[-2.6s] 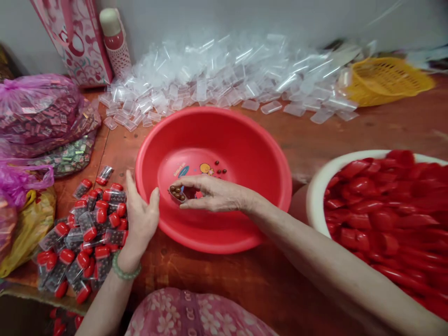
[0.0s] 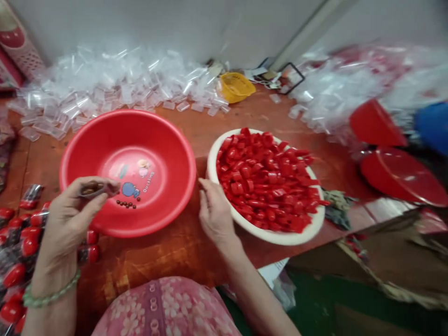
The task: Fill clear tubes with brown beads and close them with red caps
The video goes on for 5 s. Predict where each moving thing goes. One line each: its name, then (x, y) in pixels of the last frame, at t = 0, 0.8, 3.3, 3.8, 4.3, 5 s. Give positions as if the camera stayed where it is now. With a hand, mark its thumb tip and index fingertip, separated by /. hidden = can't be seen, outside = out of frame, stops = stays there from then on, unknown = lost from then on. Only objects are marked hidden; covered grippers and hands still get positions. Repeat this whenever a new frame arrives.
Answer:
clear tube of brown beads: (94, 189) (136, 178) (142, 217) (133, 225) (117, 219) (122, 222)
left hand: (114, 193)/(114, 185) (145, 183)/(139, 169) (154, 222)/(155, 211) (146, 231)/(146, 216) (134, 226)/(134, 212) (131, 227)/(134, 214)
right hand: (202, 192)/(195, 179) (181, 183)/(173, 178) (186, 201)/(188, 197) (189, 238)/(189, 236) (195, 236)/(189, 239) (194, 240)/(197, 230)

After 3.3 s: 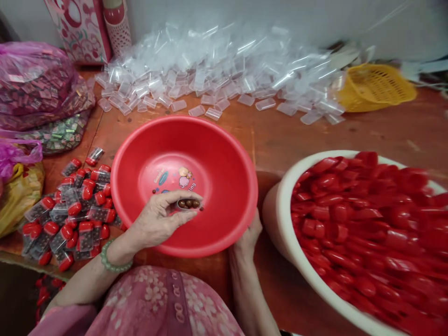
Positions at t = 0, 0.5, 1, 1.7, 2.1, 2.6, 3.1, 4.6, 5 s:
clear tube of brown beads: (186, 203) (178, 207) (164, 195) (165, 200) (173, 206) (155, 195) (148, 195) (152, 195) (153, 193)
red cap: hidden hidden hidden (235, 248) (253, 243) (204, 198) (181, 184) (161, 183) (164, 182)
left hand: (199, 214)/(202, 204) (191, 218)/(194, 204) (179, 208)/(182, 195) (172, 208)/(178, 198) (183, 217)/(186, 210) (166, 211)/(169, 194) (163, 207)/(162, 194) (147, 211)/(164, 195) (148, 208)/(165, 194)
right hand: (232, 207)/(234, 204) (220, 246)/(220, 243) (227, 246)/(217, 246) (230, 251)/(235, 242) (253, 247)/(260, 236) (200, 206)/(210, 192) (179, 192)/(186, 178) (164, 186)/(158, 182) (169, 182)/(161, 183)

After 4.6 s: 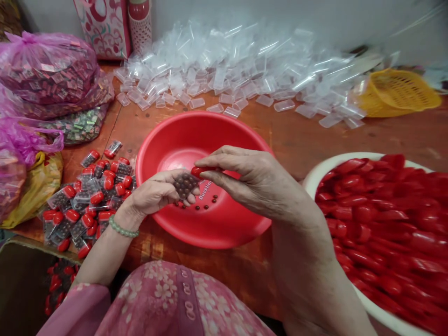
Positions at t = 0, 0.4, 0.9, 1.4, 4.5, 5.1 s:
red cap: (198, 172) (200, 171) (200, 160) (190, 166) hidden hidden
left hand: (180, 199)/(197, 184) (181, 197)/(197, 184) (188, 187)/(198, 177) (192, 187)/(196, 184) unknown
right hand: (203, 174)/(193, 171) (207, 170)/(195, 173) (202, 164)/(199, 153) (193, 170)/(193, 162) (332, 222)/(345, 219) (263, 103)/(261, 109)

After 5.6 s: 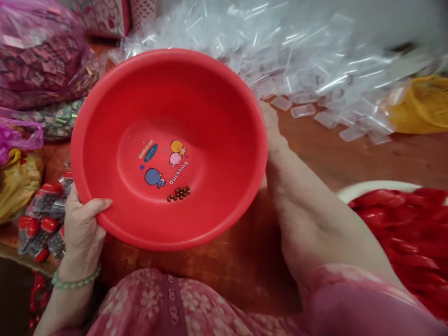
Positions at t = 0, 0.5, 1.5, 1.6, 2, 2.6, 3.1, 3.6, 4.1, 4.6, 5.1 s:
red plastic basin with duckling print: (169, 149) (151, 114) (140, 160) (130, 158) (110, 179) hidden (189, 136) (162, 146) (134, 141) (140, 141) (143, 141)
clear tube of brown beads: hidden (285, 126) (185, 193) (191, 185) (190, 188) (154, 187) (143, 199) (181, 172) (202, 165) (173, 178) (145, 190)
left hand: (113, 196)/(96, 171) (98, 195)/(73, 169) (109, 217)/(98, 172) (107, 215)/(95, 169) (114, 215)/(98, 171) (118, 218)/(115, 147) (109, 201)/(101, 134) (114, 191)/(110, 133) (110, 185)/(107, 111) unknown

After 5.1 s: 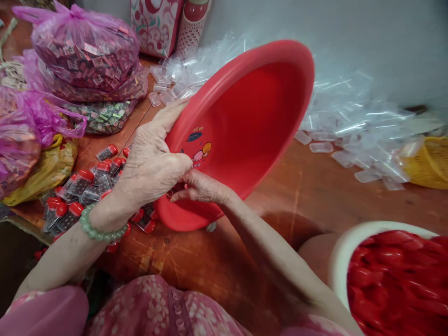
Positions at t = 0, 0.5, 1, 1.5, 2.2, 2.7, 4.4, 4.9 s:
red plastic basin with duckling print: (225, 140) (221, 144) (209, 157) (195, 159) (201, 157) stops
clear tube of brown beads: (175, 191) (167, 191) (189, 181) (241, 180) (227, 217) (226, 212) (224, 192) (216, 175)
right hand: (169, 201)/(165, 193) (166, 206)/(159, 188) (188, 195)/(179, 173) (243, 190)/(240, 161) (244, 227)/(240, 193) (240, 231)/(240, 198) (346, 306)/(337, 307) unknown

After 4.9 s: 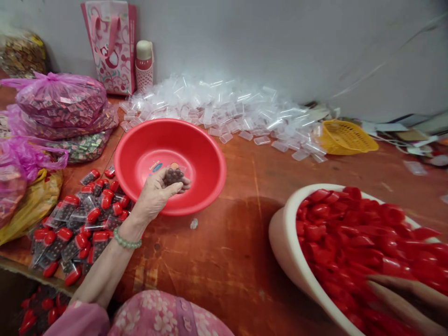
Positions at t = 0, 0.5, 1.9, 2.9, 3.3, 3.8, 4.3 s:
clear tube of brown beads: (174, 177) (174, 183) (169, 183) (174, 188) stops
red cap: hidden hidden (191, 310) (221, 199) (176, 173) (180, 176) (182, 176)
left hand: (188, 187)/(184, 178) (190, 185)/(184, 180) (182, 190)/(180, 180) (175, 203)/(185, 182) (183, 205)/(189, 190) (183, 204)/(190, 189) (183, 200)/(189, 191)

